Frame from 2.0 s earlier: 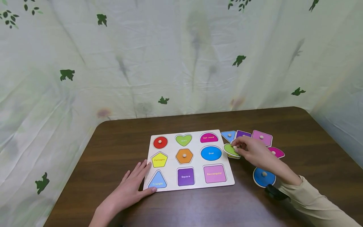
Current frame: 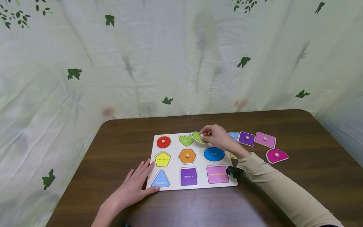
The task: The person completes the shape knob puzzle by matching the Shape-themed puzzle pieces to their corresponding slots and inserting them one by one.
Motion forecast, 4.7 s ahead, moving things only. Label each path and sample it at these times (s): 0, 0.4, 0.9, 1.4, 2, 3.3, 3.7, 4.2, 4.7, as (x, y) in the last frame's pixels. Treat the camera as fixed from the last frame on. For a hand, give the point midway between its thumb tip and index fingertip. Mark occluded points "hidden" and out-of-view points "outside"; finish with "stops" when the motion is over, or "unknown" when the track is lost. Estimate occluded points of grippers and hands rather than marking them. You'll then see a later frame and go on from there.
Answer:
green heart puzzle piece: (200, 137) (194, 137) (188, 138) stops
right hand: (195, 137) (190, 136) (183, 137) (182, 139) (181, 140) (181, 139) (181, 140) (182, 136) (188, 133)

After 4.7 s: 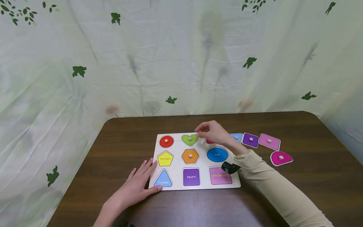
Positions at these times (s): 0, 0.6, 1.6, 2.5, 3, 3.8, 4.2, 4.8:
magenta half-round puzzle piece: (281, 158) (281, 158) (281, 158) (281, 158) (280, 159) (276, 154) (268, 149) (252, 144)
right hand: (191, 133) (203, 134) (241, 140) (271, 152) (274, 158) (270, 154) (262, 150) (246, 145)

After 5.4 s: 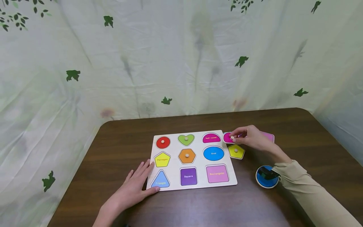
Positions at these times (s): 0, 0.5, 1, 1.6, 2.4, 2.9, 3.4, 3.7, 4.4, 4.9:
magenta half-round puzzle piece: (231, 137) (221, 134) (213, 135) (211, 137) stops
right hand: (227, 139) (216, 135) (209, 136) (205, 137) (210, 135) (219, 136) (228, 144) (230, 148) (229, 151) (231, 152)

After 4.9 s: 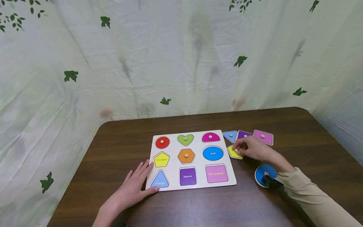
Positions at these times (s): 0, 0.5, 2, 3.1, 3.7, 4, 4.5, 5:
yellow pentagon puzzle piece: (235, 151) (234, 148) (204, 144) (174, 151) (163, 158) (161, 160) stops
right hand: (230, 152) (228, 148) (198, 144) (168, 151) (158, 157) (155, 159) stops

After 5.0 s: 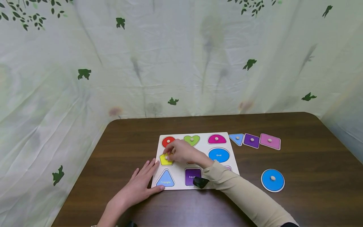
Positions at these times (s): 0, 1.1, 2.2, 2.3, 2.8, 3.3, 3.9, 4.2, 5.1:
blue oval puzzle piece: (273, 180) (273, 180) (273, 180) (273, 180) (273, 180) (273, 180) (274, 180) (270, 178) (255, 165)
right hand: (160, 157) (182, 154) (226, 160) (229, 161) (243, 167) (260, 176) (265, 180) (263, 178) (250, 164)

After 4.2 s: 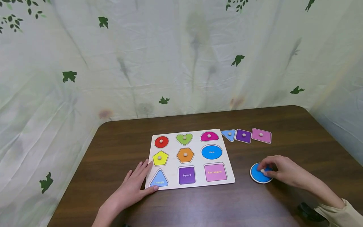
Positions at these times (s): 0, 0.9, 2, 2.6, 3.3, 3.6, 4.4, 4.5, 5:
blue oval puzzle piece: (261, 173) (247, 161) (228, 152) (218, 150) (212, 151) stops
right hand: (255, 172) (241, 160) (223, 152) (213, 150) (207, 151) (205, 152) (211, 149) (213, 148) (220, 142)

